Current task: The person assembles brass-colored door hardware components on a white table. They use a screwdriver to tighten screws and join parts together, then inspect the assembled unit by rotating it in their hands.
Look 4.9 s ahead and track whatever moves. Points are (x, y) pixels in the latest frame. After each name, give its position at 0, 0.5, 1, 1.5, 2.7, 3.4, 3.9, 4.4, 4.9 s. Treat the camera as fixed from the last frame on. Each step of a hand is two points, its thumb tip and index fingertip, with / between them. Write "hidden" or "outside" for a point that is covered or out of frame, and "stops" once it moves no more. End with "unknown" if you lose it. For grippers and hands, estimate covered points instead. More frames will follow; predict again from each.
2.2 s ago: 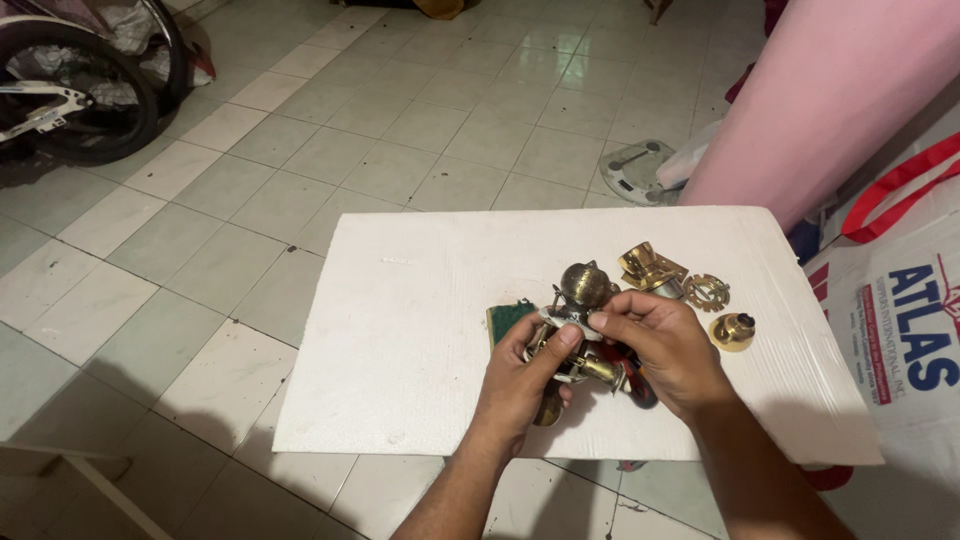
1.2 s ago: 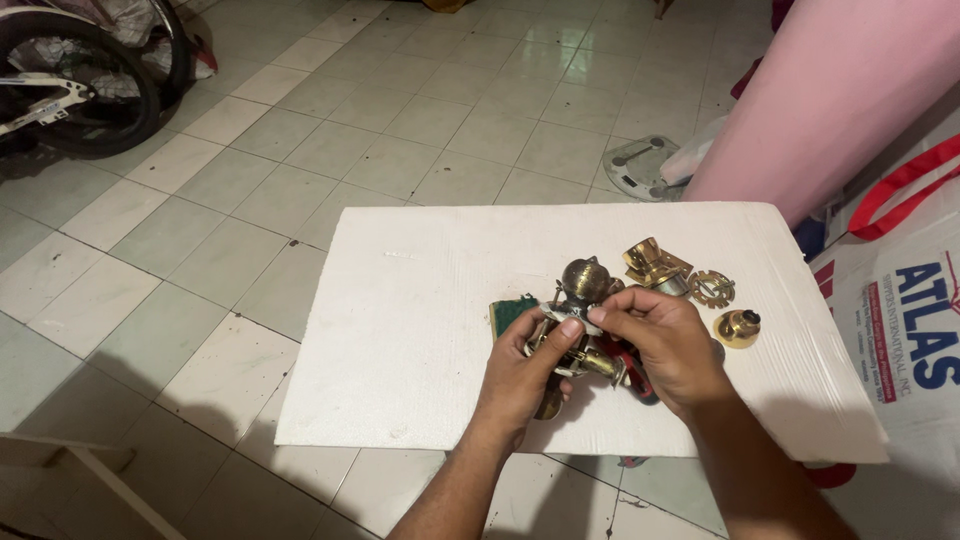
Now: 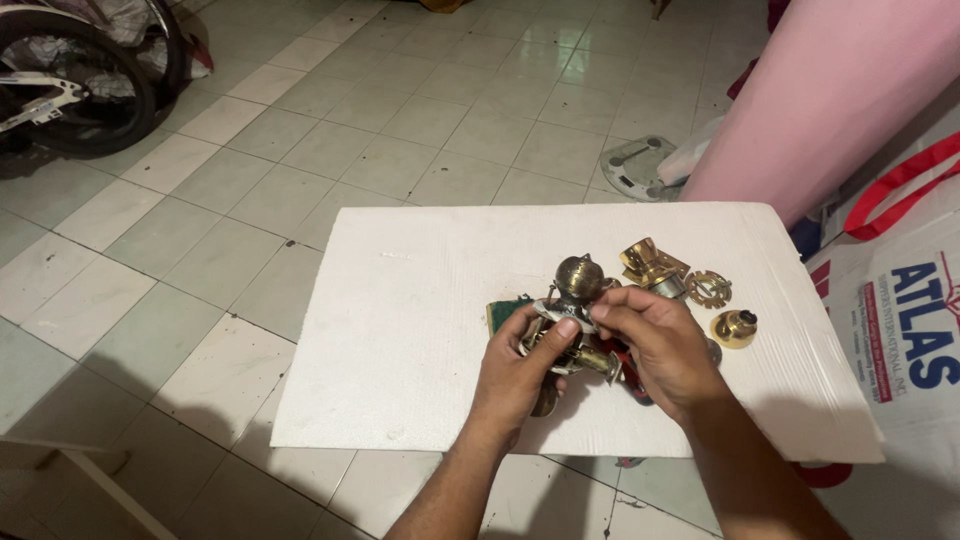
antique brass doorknob assembly: (564, 333) (557, 327) (556, 322) (553, 308) (567, 302) (574, 320) (529, 311) (525, 308) (541, 317)
left hand: (572, 321)/(568, 323) (565, 320)/(554, 303) (538, 339)/(529, 301) (553, 333)/(521, 283) (563, 336)/(526, 290) (544, 325)/(548, 284) (493, 305)/(511, 283) (498, 294)/(536, 300) (529, 305)/(545, 320)
right hand: (602, 313)/(595, 314) (587, 334)/(572, 311) (564, 344)/(561, 303) (557, 357)/(583, 295) (588, 346)/(570, 278) (596, 321)/(559, 328) (554, 347)/(532, 338) (545, 347)/(530, 335) (586, 301)/(572, 286)

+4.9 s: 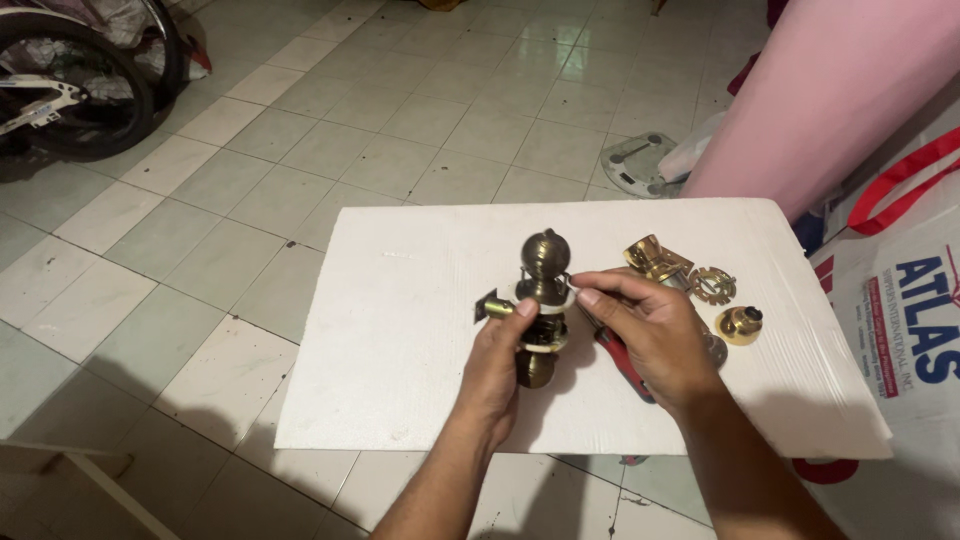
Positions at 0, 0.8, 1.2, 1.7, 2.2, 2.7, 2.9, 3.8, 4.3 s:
antique brass doorknob assembly: (542, 315) (556, 321) (556, 321) (498, 302) (492, 306) (460, 308) (443, 300) (387, 325) (367, 319)
red and gray screwdriver: (617, 348) (617, 348) (617, 348) (617, 348) (617, 336) (707, 269) (770, 224) (554, 140) (513, 79)
left hand: (530, 303)/(546, 318) (551, 318)/(558, 328) (548, 316)/(558, 329) (494, 303)/(486, 306) (483, 307)/(477, 310) (447, 299)/(461, 318) (430, 292)/(443, 317) (374, 310)/(394, 326) (353, 302)/(364, 333)
right hand: (587, 299)/(573, 284) (584, 303)/(580, 298) (586, 302)/(584, 299) (642, 315)/(639, 311) (629, 381)/(648, 356) (751, 279)/(746, 251) (840, 221)/(819, 192) (641, 71)/(633, 9) (610, 49)/outside

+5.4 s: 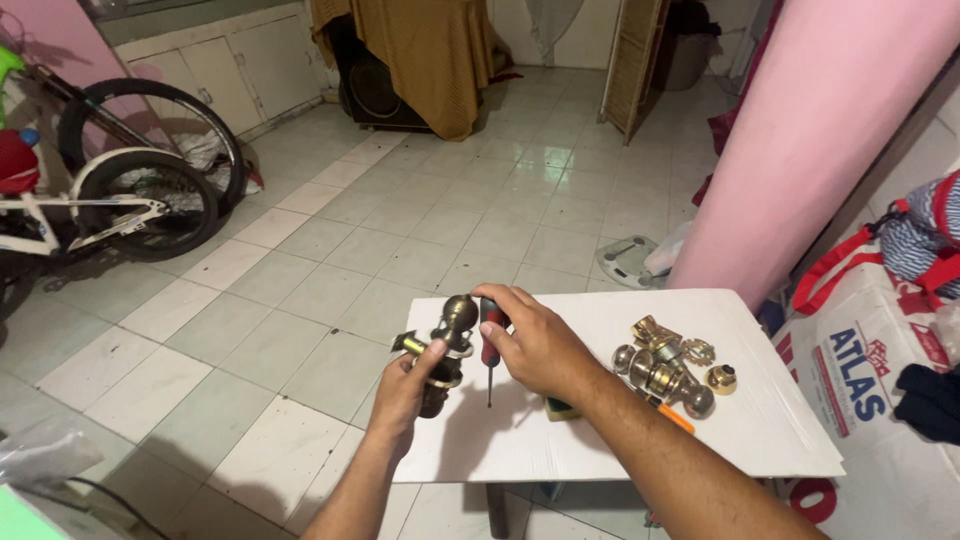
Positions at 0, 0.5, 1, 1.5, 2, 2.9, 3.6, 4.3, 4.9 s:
antique brass doorknob assembly: (446, 355) (448, 357) (447, 358) (439, 355) (429, 355) stops
red and gray screwdriver: (490, 342) (480, 344) (520, 282) (528, 276) (519, 286) (528, 294) (531, 307) (518, 306) (513, 295)
left hand: (436, 345)/(451, 365) (436, 348)/(455, 357) (439, 351)/(447, 366) (440, 354)/(432, 360) (426, 355)/(418, 371) (429, 352)/(419, 365) stops
right hand: (488, 329)/(479, 296) (477, 325)/(466, 291) (537, 246)/(535, 213) (556, 239)/(560, 207) (552, 252)/(560, 225) (564, 262)/(572, 247) (558, 269)/(570, 269) (536, 282)/(546, 267) (524, 267)/(538, 269)

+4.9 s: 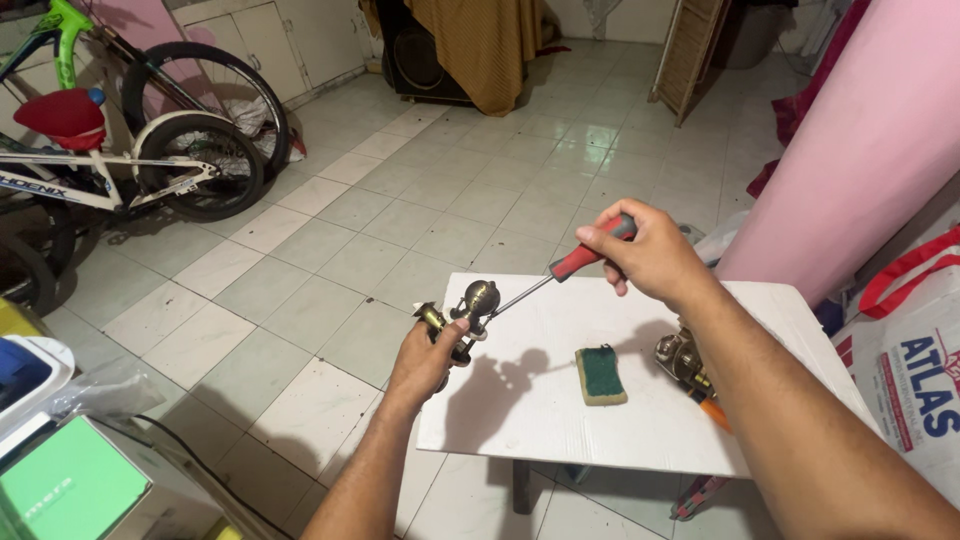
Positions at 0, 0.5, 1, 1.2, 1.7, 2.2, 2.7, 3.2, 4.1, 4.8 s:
right hand: (583, 237)/(595, 241) (579, 234)/(588, 231) (583, 233)/(600, 237) (582, 233)/(586, 223) (583, 229)/(590, 221) (578, 228)/(594, 225) (587, 242)/(604, 244) (583, 237)/(589, 226) (587, 239)/(591, 234) (589, 249)/(593, 243)

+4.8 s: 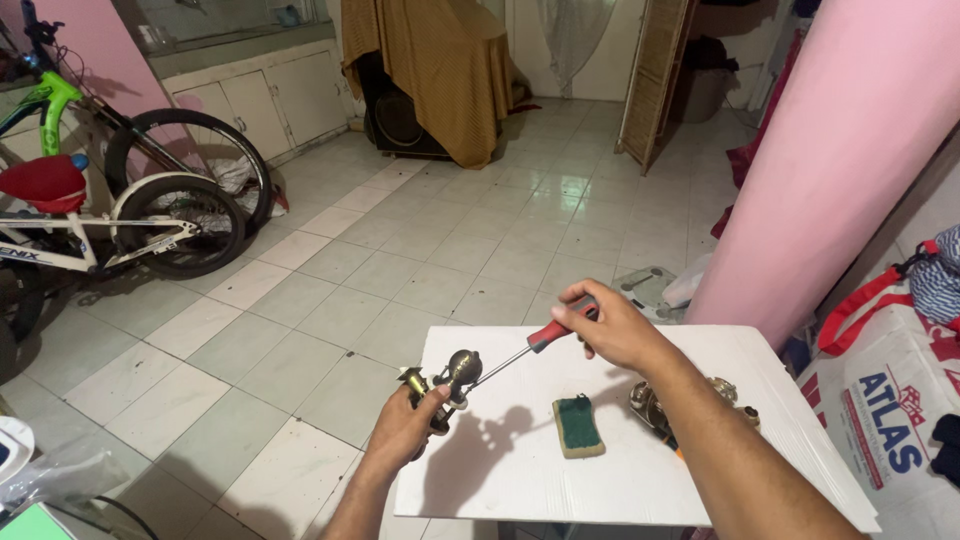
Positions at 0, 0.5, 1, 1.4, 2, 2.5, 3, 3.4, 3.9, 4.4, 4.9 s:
right hand: (556, 313)/(561, 305) (556, 313)/(553, 299) (558, 318)/(554, 307) (558, 327)/(554, 315) (562, 325)/(563, 325) (562, 325)/(563, 324) (559, 332)/(556, 316) (560, 336)/(562, 319) (552, 327)/(551, 308) (564, 324)/(554, 300) (556, 324)/(550, 299)

